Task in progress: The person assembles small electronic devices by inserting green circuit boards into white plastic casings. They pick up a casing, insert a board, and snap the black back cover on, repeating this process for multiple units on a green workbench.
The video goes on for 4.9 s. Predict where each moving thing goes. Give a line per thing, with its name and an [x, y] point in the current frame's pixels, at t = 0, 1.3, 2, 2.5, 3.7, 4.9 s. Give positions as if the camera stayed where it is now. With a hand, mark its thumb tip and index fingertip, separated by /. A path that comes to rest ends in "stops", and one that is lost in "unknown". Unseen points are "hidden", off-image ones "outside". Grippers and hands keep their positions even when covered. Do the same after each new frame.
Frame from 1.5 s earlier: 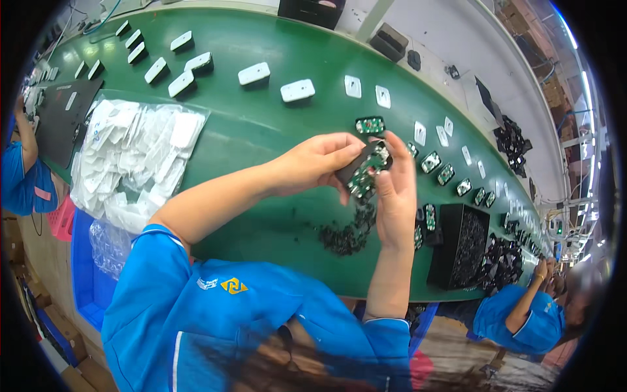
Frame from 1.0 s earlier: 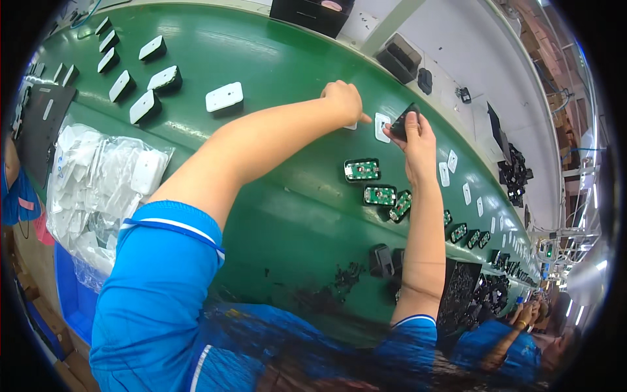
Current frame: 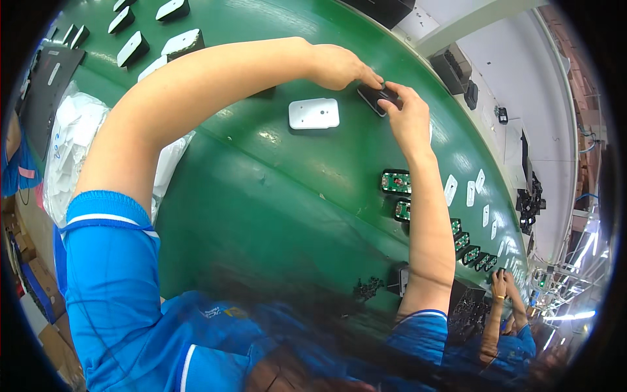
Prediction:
black casing with circuit board: [378, 97] [387, 81] [373, 72] [361, 66] stops
black casing with circuit board: [396, 181] [396, 181] [437, 153] [432, 133] [392, 122] [389, 117]
white plastic cover: [373, 106] [383, 87] [371, 58] stops
white plastic cover: [424, 137] [424, 137] [424, 137] [414, 115] [389, 130] [385, 125]
left hand: [337, 71]/[377, 86] [375, 77]/[375, 67] [420, 110]/[397, 87] [397, 121]/[396, 99] [357, 103]/[386, 105] [347, 96]/[382, 99]
right hand: [380, 102]/[388, 85] [400, 92]/[410, 84] [435, 158]/[447, 147] [427, 136]/[442, 122] [398, 129]/[399, 114] [393, 123]/[395, 108]

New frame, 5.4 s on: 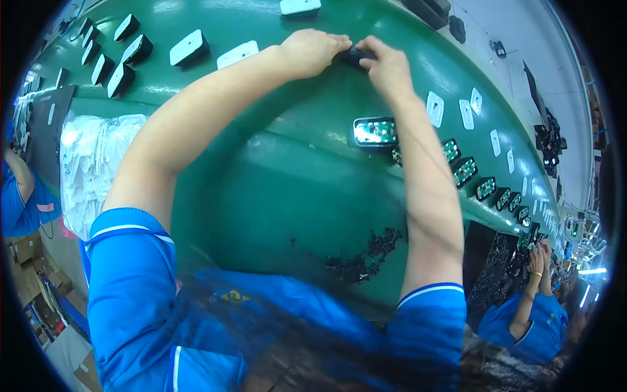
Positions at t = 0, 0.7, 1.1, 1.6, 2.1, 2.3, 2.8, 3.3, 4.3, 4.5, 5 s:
black casing with circuit board: [354, 56] [368, 38] [367, 32] stops
black casing with circuit board: [374, 132] [374, 132] [359, 158] [355, 210] [366, 216] [445, 120] [411, 96] [409, 96] [415, 81] [367, 96] [344, 82]
black casing with circuit board: [398, 155] [398, 155] [398, 155] [398, 155] [398, 155] [398, 155] [398, 155] [398, 155] [398, 155] [398, 155] [394, 192]
white plastic cover: [360, 47] [369, 28] [367, 22] stops
white plastic cover: [435, 109] [435, 109] [435, 109] [438, 110] [418, 101] [409, 98] [407, 104] [407, 105] [416, 91] [373, 82] [353, 67]
left hand: [321, 60]/[348, 45] [363, 23]/[352, 27] [362, 19]/[350, 11] [432, 120]/[418, 89] [391, 85]/[406, 82] [383, 84]/[407, 76] [365, 83]/[404, 84] [359, 81]/[403, 82] [398, 83]/[400, 70] [362, 72]/[353, 75] [365, 53]/[356, 36]
right hand: [363, 61]/[358, 47] [372, 95]/[376, 67] [345, 171]/[349, 136] [337, 207]/[357, 179] [369, 220]/[368, 193] [436, 142]/[448, 118] [412, 102]/[417, 86] [409, 101]/[413, 85] [422, 79]/[420, 71] [414, 137]/[411, 105] [387, 195]/[391, 165]

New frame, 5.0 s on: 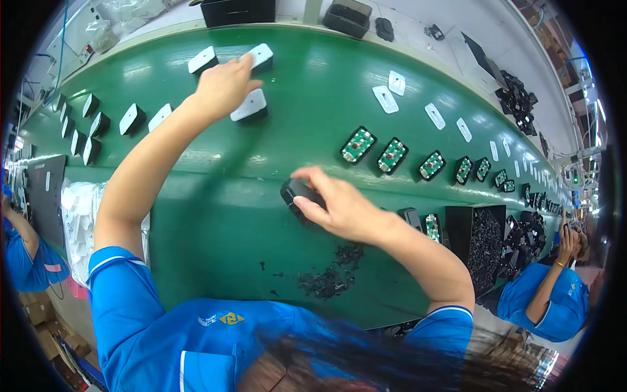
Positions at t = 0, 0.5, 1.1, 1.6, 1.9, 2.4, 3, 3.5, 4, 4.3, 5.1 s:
black casing with circuit board: [301, 196] [316, 229] [369, 131] [361, 103] [360, 106] [372, 92] [366, 103] [361, 104] [366, 78] [333, 80] [329, 80]
black casing with circuit board: [359, 145] [359, 145] [359, 145] [359, 145] [359, 145] [359, 145] [359, 145] [359, 145] [359, 145] [353, 150] [342, 224]
white plastic cover: [385, 99] [374, 101] [361, 105] [358, 112] [357, 114] [372, 103] [361, 112] [364, 99] [366, 86] [331, 71] [326, 70]
left hand: [264, 84]/[254, 72] [396, 116]/[391, 100] [348, 104]/[358, 87] [324, 98]/[361, 89] [324, 103]/[357, 93] [358, 102]/[358, 86] [331, 95]/[361, 87] [331, 105]/[355, 92] [354, 83]/[348, 77] [327, 67]/[314, 78] [390, 91]/[383, 75]
right hand: [301, 201]/[300, 173] [313, 243]/[322, 203] [374, 158]/[381, 129] [364, 106]/[369, 94] [362, 109]/[367, 100] [370, 94]/[372, 83] [371, 108]/[371, 90] [363, 110]/[363, 93] [375, 94]/[376, 76] [354, 168]/[342, 143] [344, 240]/[340, 210]

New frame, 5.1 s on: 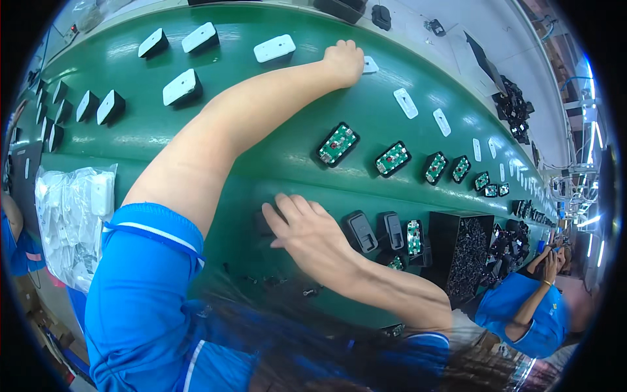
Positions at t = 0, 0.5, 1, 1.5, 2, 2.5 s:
black casing with circuit board: [267, 221] [311, 108] [271, 107] [267, 111] [263, 112] [262, 108]
white plastic cover: [366, 65] [283, 110] [275, 119] [272, 122] [269, 120] [266, 118]
left hand: [355, 73]/[348, 56] [263, 112]/[272, 88] [232, 116]/[273, 99] [237, 121]/[268, 104] [232, 124]/[265, 106] [234, 114]/[264, 98]
right hand: [276, 240]/[271, 205] [323, 120]/[328, 97] [289, 110]/[287, 92] [286, 111]/[279, 97] [283, 114]/[275, 99] [282, 105]/[275, 93]

